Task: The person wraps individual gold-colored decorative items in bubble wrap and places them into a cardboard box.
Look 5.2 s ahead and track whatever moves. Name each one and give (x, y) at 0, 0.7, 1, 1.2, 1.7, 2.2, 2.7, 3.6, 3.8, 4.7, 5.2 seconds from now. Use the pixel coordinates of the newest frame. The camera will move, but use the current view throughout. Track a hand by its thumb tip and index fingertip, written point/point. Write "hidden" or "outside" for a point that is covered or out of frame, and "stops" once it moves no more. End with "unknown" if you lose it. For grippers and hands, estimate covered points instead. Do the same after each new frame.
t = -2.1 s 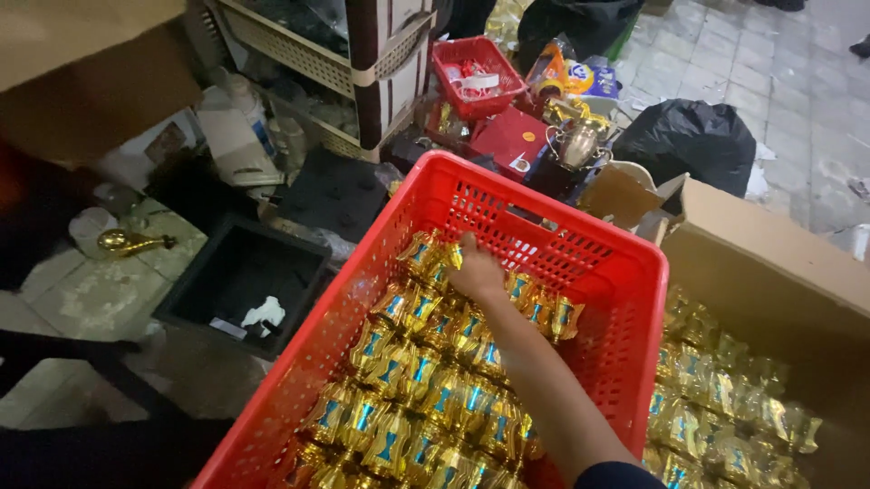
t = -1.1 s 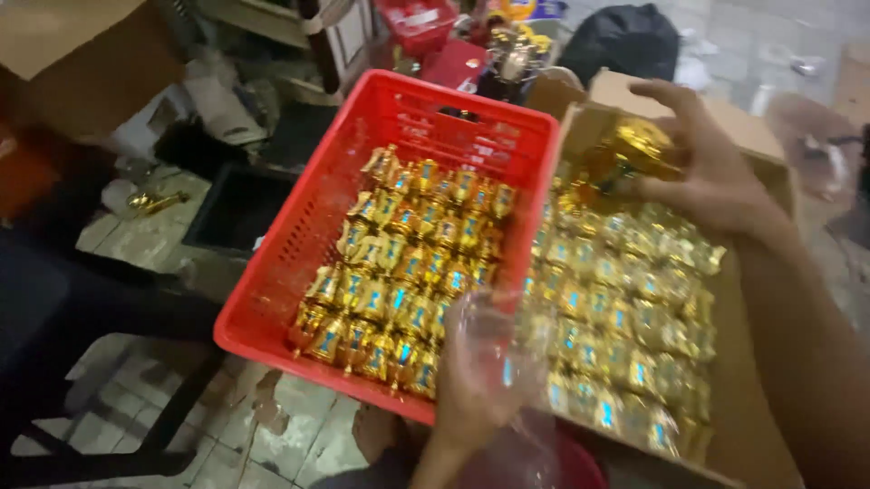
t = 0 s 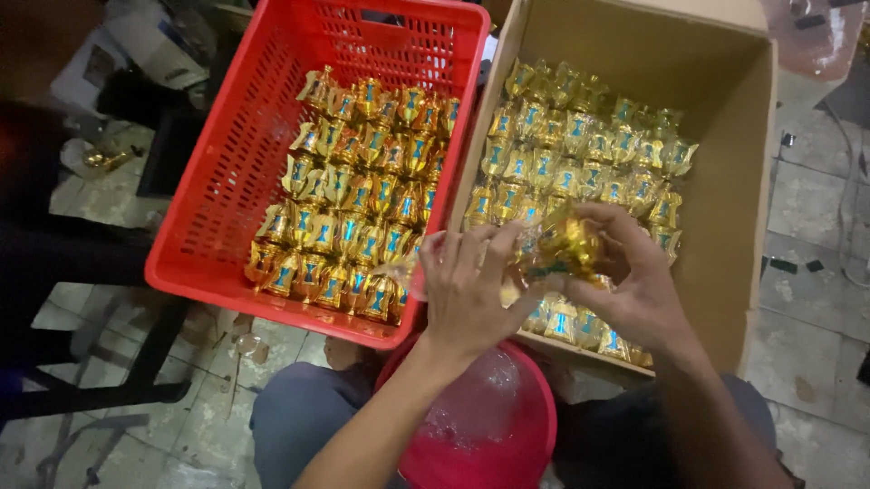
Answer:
gold trophy cup with blue emblem: (557, 249) (525, 270) (497, 282) (490, 305) (519, 280) (512, 310) (527, 292) (481, 271) (465, 263) (472, 290) (473, 289)
clear plastic bag: (455, 272) (493, 357) (478, 365) (489, 371) (513, 335) (502, 360) (535, 279) (494, 232) (464, 215) (456, 270) (465, 267)
left hand: (542, 281)/(523, 220) (525, 258)/(525, 214) (498, 250)/(504, 232) (496, 253)/(499, 244) (486, 248)/(494, 244) (484, 257)/(493, 259) (490, 272)/(498, 272) (501, 295)/(468, 272) (495, 281)/(467, 251) (451, 268)/(448, 267) (456, 267)/(452, 244)
right hand: (553, 285)/(565, 214) (584, 271)/(583, 225) (539, 292)/(535, 280) (533, 282)/(534, 277) (534, 275)/(543, 235) (557, 288)/(561, 278) (590, 287)/(590, 290) (594, 268)/(576, 246) (481, 315)/(468, 244) (479, 321)/(452, 292) (481, 339)/(465, 288)

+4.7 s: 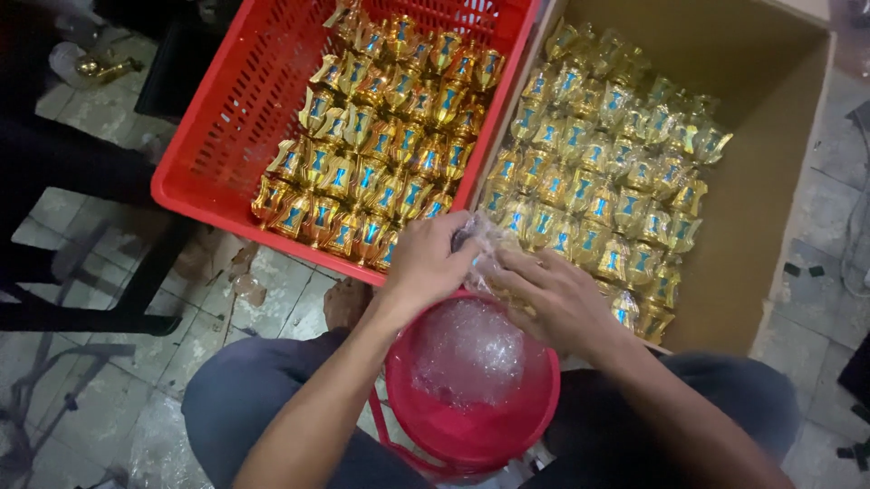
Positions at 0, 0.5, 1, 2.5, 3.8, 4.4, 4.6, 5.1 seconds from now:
gold trophy cup with blue emblem: (500, 272) (497, 271) (498, 272) (511, 242) (514, 231) (506, 237) (511, 240) (514, 255)
clear plastic bag: (485, 249) (492, 247) (490, 251) (530, 230) (538, 225) (522, 229) (527, 234) (524, 244)
left hand: (482, 247)/(476, 245) (484, 246)/(482, 221) (486, 240)/(476, 220) (521, 273)/(509, 201) (549, 247)/(505, 195) (533, 254)/(500, 189) (537, 267)/(509, 190) (543, 288)/(521, 210)
right hand: (502, 305)/(479, 272) (498, 322)/(489, 268) (481, 317)/(487, 267) (516, 256)/(526, 249) (557, 228)/(566, 222) (557, 260)/(529, 234) (548, 246)/(539, 241) (544, 245)/(561, 251)

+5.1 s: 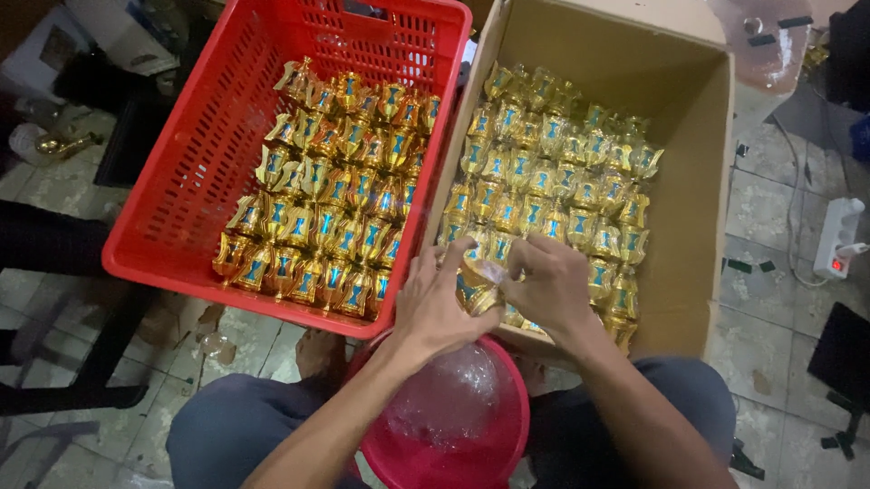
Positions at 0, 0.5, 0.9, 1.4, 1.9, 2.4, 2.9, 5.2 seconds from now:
gold trophy cup with blue emblem: (474, 287) (464, 274) (464, 277) (464, 271) (469, 289) (470, 275) (479, 283) (630, 120)
clear plastic bag: (483, 274) (478, 266) (475, 271) (475, 264) (480, 280) (481, 265) (488, 277) (632, 116)
left hand: (503, 316)/(474, 243) (501, 301)/(458, 231) (489, 314)/(463, 228) (490, 297)/(461, 243) (498, 316)/(463, 255) (505, 303)/(464, 246) (512, 319)/(469, 247) unknown
right hand: (504, 273)/(520, 277) (498, 269)/(498, 259) (498, 277)/(486, 254) (493, 265)/(493, 251) (503, 273)/(496, 261) (509, 266)/(502, 246) (520, 279)/(488, 253) (618, 128)/(621, 133)

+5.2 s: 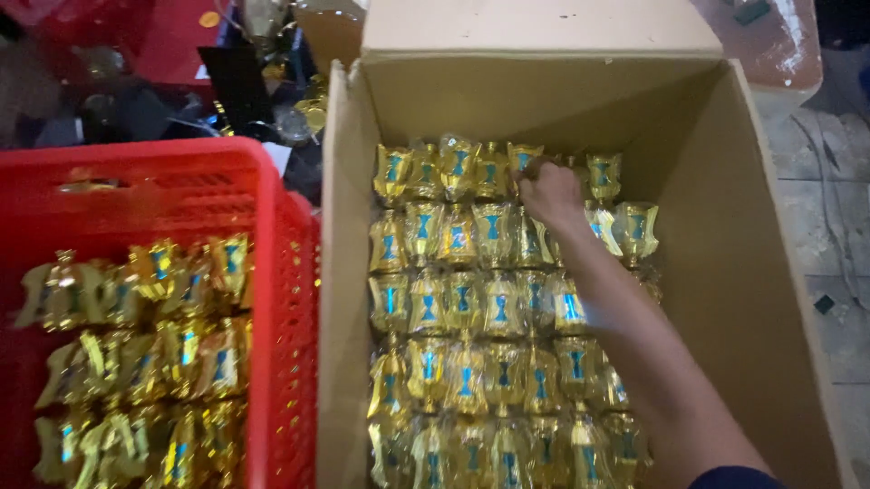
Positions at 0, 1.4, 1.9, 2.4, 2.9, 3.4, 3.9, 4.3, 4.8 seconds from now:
gold trophy cup with blue emblem: (527, 166) hidden hidden hidden hidden (404, 261) stops
clear plastic bag: (527, 162) hidden hidden hidden hidden (401, 261) stops
clear plastic bag: hidden hidden hidden outside outside (349, 482) (354, 435) (364, 409) (327, 463)
right hand: (514, 188)/(521, 187) outside outside outside outside (454, 436)/(451, 432) (471, 398)/(468, 396) (468, 354)/(479, 336) (337, 467)/(332, 456)

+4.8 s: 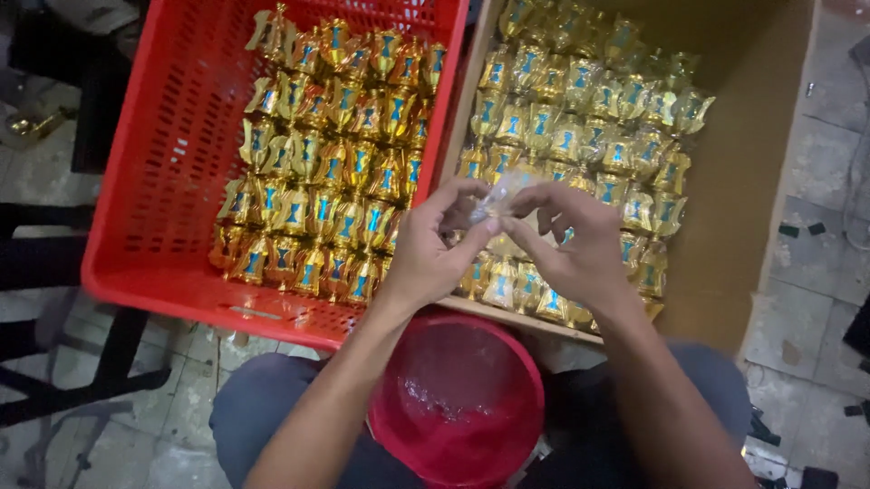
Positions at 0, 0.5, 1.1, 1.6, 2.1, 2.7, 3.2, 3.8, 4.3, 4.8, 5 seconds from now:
clear plastic bag: (503, 206) (475, 228) (473, 270) (496, 297) (420, 194) (424, 209) (453, 229) (468, 221) (455, 234) (458, 232) (452, 215)
left hand: (498, 224)/(495, 199) (478, 244)/(455, 232) (461, 216)/(457, 230) (488, 254)/(492, 249) (319, 148)/(346, 156) (301, 160)/(325, 172) (347, 170)/(359, 185) (317, 169)/(341, 187) (294, 188)/(320, 198) (306, 175)/(332, 196) (303, 172)/(330, 196)
right hand: (506, 216)/(510, 201) (509, 213)/(520, 214) (541, 212)/(536, 219) (512, 223)/(509, 227) (490, 271)/(508, 233) (517, 255)/(528, 264) (537, 316)/(528, 213) (537, 279)/(564, 264) (567, 287)/(540, 237) (554, 308)/(542, 234) (579, 249)/(576, 195)

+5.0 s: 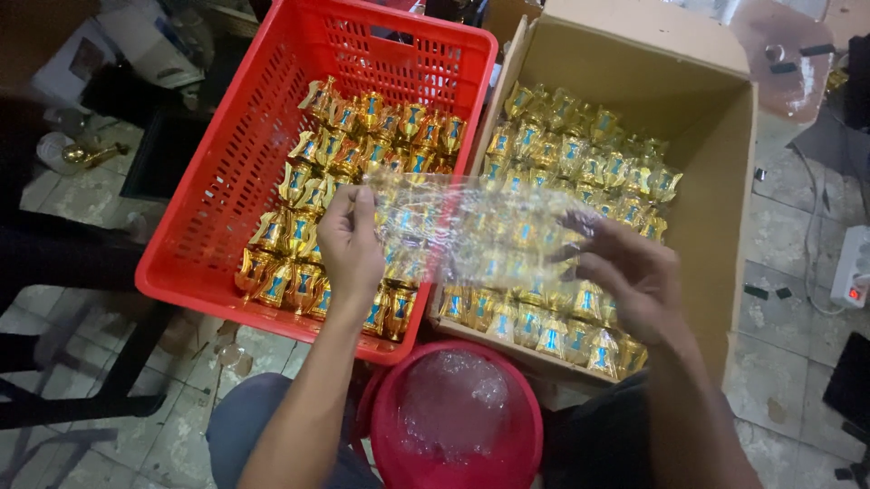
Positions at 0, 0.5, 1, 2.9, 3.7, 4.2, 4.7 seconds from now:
clear plastic bag: (476, 231) (499, 260) (502, 322) hidden (502, 291) (498, 289) (499, 301)
gold trophy cup with blue emblem: (319, 99) (319, 99) (319, 99) (350, 118) (695, 318) (628, 295) (633, 297)
left hand: (364, 191)/(381, 211) (426, 222)/(400, 209) (522, 372)/(504, 244) (410, 366)/(387, 215) (523, 306)/(519, 267) (541, 311)/(534, 274) (555, 315)/(532, 261)
right hand: (574, 262)/(571, 221) (559, 285)/(555, 282) (534, 342)/(525, 331) (393, 140)/(379, 103) (610, 341)/(639, 265) (572, 322)/(595, 261) (586, 333)/(589, 266)

